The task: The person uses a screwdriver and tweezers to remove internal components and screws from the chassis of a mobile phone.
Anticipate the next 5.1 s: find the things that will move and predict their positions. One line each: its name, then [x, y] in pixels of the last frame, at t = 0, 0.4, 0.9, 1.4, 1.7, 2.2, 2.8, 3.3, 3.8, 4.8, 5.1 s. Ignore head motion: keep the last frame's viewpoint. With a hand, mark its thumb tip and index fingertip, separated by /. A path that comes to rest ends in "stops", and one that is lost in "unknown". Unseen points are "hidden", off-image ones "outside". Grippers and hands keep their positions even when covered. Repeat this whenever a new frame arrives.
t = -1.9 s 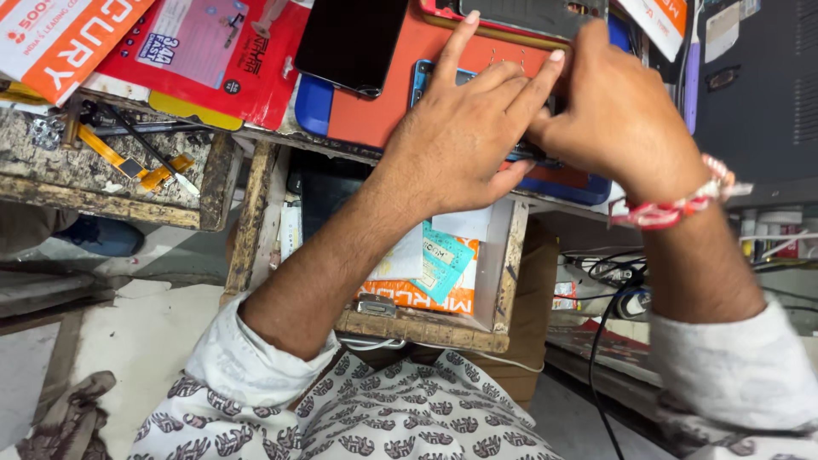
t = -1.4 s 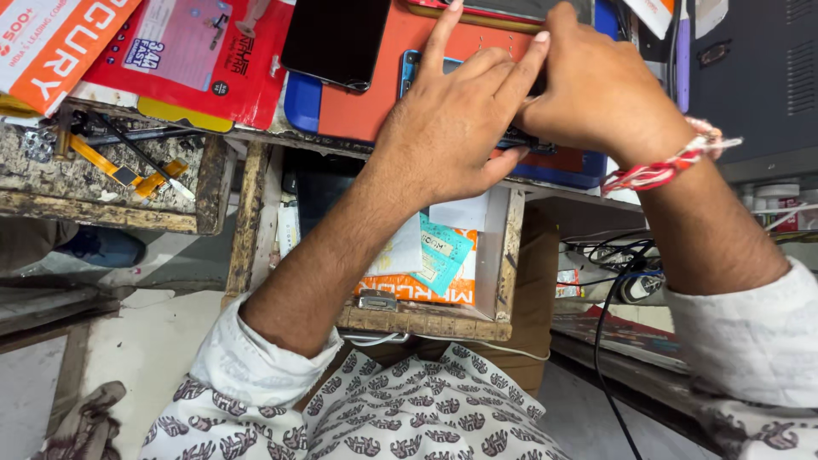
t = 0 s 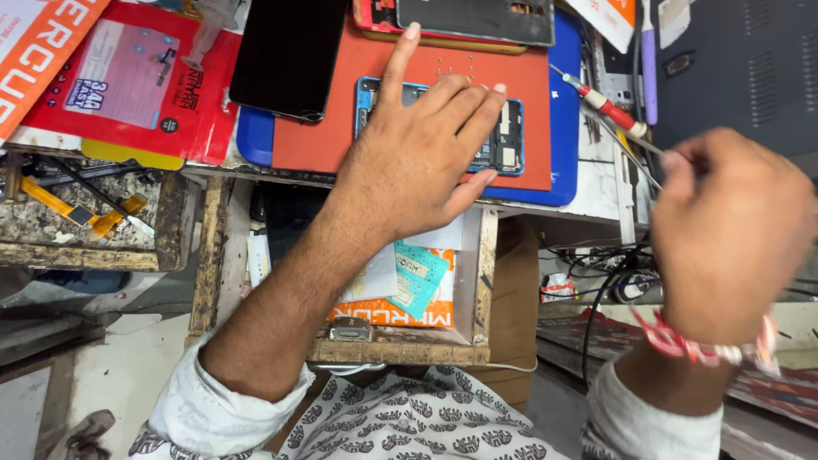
metal tweezers with yellow band: [649, 162] [605, 236] [582, 224] [617, 199] [627, 174] [619, 177] [536, 230] [521, 228] stops
left hand: [490, 174]/[493, 89] [552, 238]/[563, 119] [530, 206]/[568, 180] [504, 185]/[490, 106] [500, 185]/[486, 108] [502, 181]/[486, 109] [499, 190]/[487, 109] [493, 181]/[485, 109] [489, 174]/[490, 114] [483, 162]/[472, 133] [484, 165]/[473, 132]
right hand: [675, 165]/[684, 172] [634, 232]/[634, 234] [509, 265]/[521, 233] [538, 169]/[561, 162] [536, 163]/[578, 158] [531, 165]/[563, 160] [496, 194]/[519, 204] [498, 197]/[510, 206] [492, 196]/[506, 204] [495, 204]/[506, 211] [504, 205]/[508, 212]

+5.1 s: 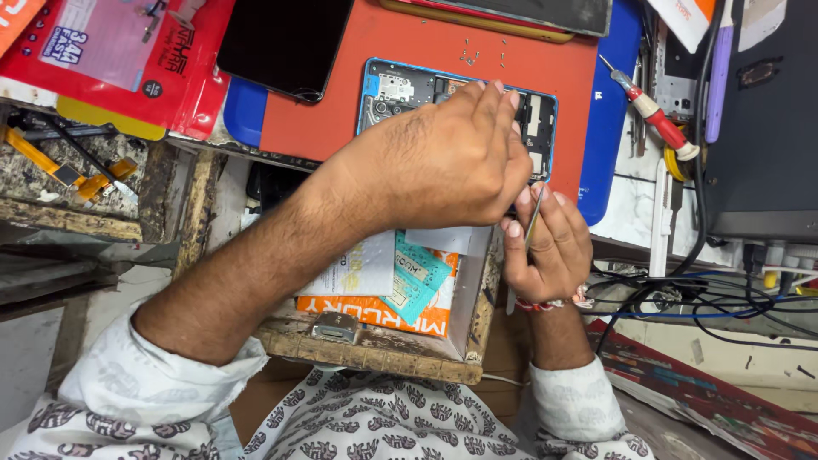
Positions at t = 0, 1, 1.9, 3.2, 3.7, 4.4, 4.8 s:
metal tweezers with yellow band: [525, 244] [643, 243] [535, 252] [578, 248] [534, 241] [599, 206] [609, 218]
black phone speaker module: [538, 137] [538, 137] [538, 137] [538, 137] [540, 131] [568, 132] [577, 136]
left hand: [495, 164]/[487, 124] [483, 159]/[479, 124] [484, 156]/[480, 122] [491, 151]/[480, 121] [489, 156]/[485, 125] [496, 140]/[491, 121] [491, 142]/[491, 119]
right hand: [514, 212]/[516, 221] [571, 192]/[591, 205] [527, 217]/[530, 214] [537, 209]/[546, 212] [512, 212]/[524, 218] [570, 168]/[580, 169] [592, 168]/[590, 194]

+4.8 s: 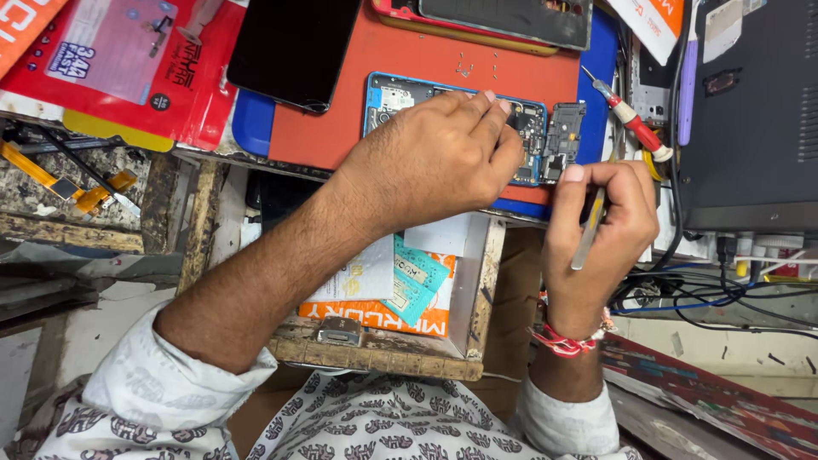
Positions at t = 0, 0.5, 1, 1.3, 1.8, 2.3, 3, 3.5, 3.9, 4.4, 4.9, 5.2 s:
metal tweezers with yellow band: [594, 215] [590, 224] [616, 220] [627, 204] [629, 283] [611, 250] [568, 184] [608, 171] [598, 166] [601, 165] [675, 176] [682, 195]
black phone speaker module: [562, 142] [579, 158] [590, 158] [559, 126] stops
left hand: [486, 149]/[486, 128] [488, 148]/[487, 125] [488, 147]/[485, 128] [491, 154]/[496, 122] [503, 207]/[539, 79] [479, 198]/[522, 98] [452, 125]/[474, 82] [465, 131]/[498, 75] [490, 138]/[495, 125] [490, 136]/[485, 134] [518, 214]/[518, 122] [496, 237]/[530, 122]
right hand: [578, 171]/[577, 194] [576, 185]/[571, 208] [596, 182]/[594, 209] [614, 141]/[622, 164] [626, 238]/[612, 212] [588, 206]/[589, 196] [538, 149]/[540, 144] [577, 135]/[581, 129] [565, 130]/[572, 129] [568, 131]/[576, 129] [641, 149]/[645, 142] [678, 187]/[652, 158]

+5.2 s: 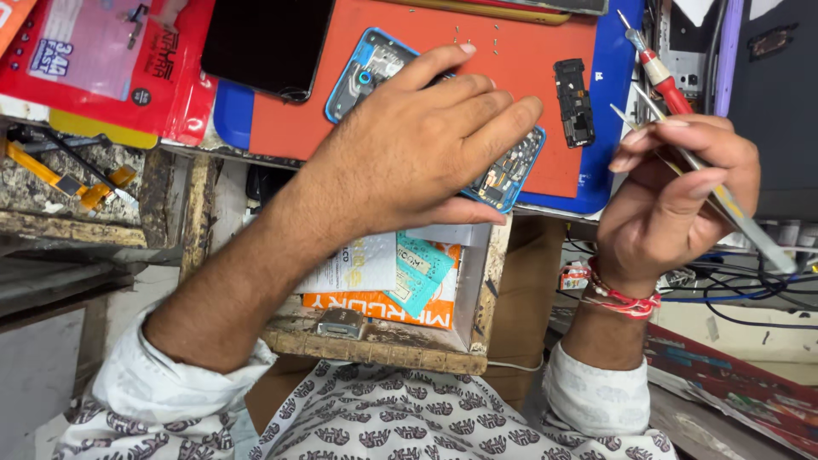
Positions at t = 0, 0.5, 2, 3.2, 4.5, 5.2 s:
blue opened phone chassis: [436, 120] [428, 123] [416, 130] [422, 133] [420, 143] [414, 144]
metal tweezers with yellow band: [709, 185] [681, 183] [604, 220] [587, 231] [562, 260] [648, 214]
left hand: [495, 231]/[532, 102] [447, 236]/[507, 147] [424, 215]/[439, 188] [428, 215]/[440, 194] [426, 222]/[437, 199] [420, 221]/[432, 193]
right hand: [704, 176]/[677, 142] [636, 163]/[639, 132] [538, 214]/[550, 208] [524, 213]/[538, 215] [506, 226]/[515, 223] [618, 191]/[624, 181]

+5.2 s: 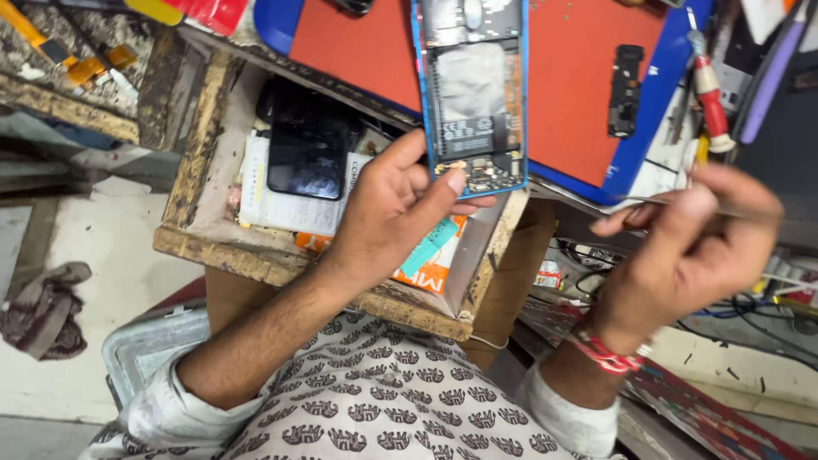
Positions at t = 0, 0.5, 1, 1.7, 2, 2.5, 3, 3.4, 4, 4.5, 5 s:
blue opened phone chassis: [473, 82] [459, 82] [464, 92] [469, 60] [466, 60] [470, 61] [470, 62] [474, 58] [476, 59] [483, 62] [467, 62]
metal tweezers with yellow band: [722, 212] [712, 184] [609, 255] [740, 244] [642, 260] [600, 245] [586, 250] [585, 243] [591, 234] [591, 202] [589, 243]
left hand: [460, 175]/[476, 146] [441, 154]/[461, 137] [447, 167]/[460, 140] [437, 151]/[457, 120] [449, 158]/[458, 118] [447, 161]/[458, 121] [448, 159]/[458, 129] [446, 160]/[457, 129] [447, 160]/[458, 131] [444, 160]/[457, 129] [441, 159]/[452, 126]
right hand: [699, 181]/[700, 172] [660, 163]/[663, 165] [569, 225]/[592, 220] [702, 216]/[732, 219] [598, 230]/[642, 227] [549, 210]/[577, 208] [534, 195]/[542, 201] [533, 191]/[542, 197] [529, 187]/[536, 193] [527, 180]/[537, 180] [525, 192]/[539, 195]

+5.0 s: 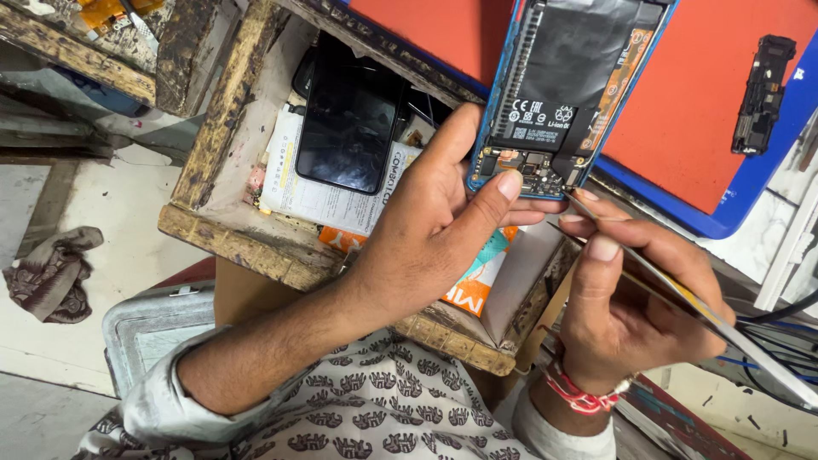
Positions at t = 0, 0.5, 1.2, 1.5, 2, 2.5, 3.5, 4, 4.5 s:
metal tweezers with yellow band: [693, 302] [667, 307] [693, 299] [696, 295] [686, 296] [692, 294] [677, 316] [667, 323] [662, 318]
right hand: [611, 225]/[627, 231] [607, 230]/[618, 221] [619, 224]/[628, 228] [618, 223]/[629, 228] [610, 222]/[618, 226] [619, 227]/[630, 231] [610, 230]/[616, 233] [595, 235]/[605, 233] [592, 226]/[606, 232]

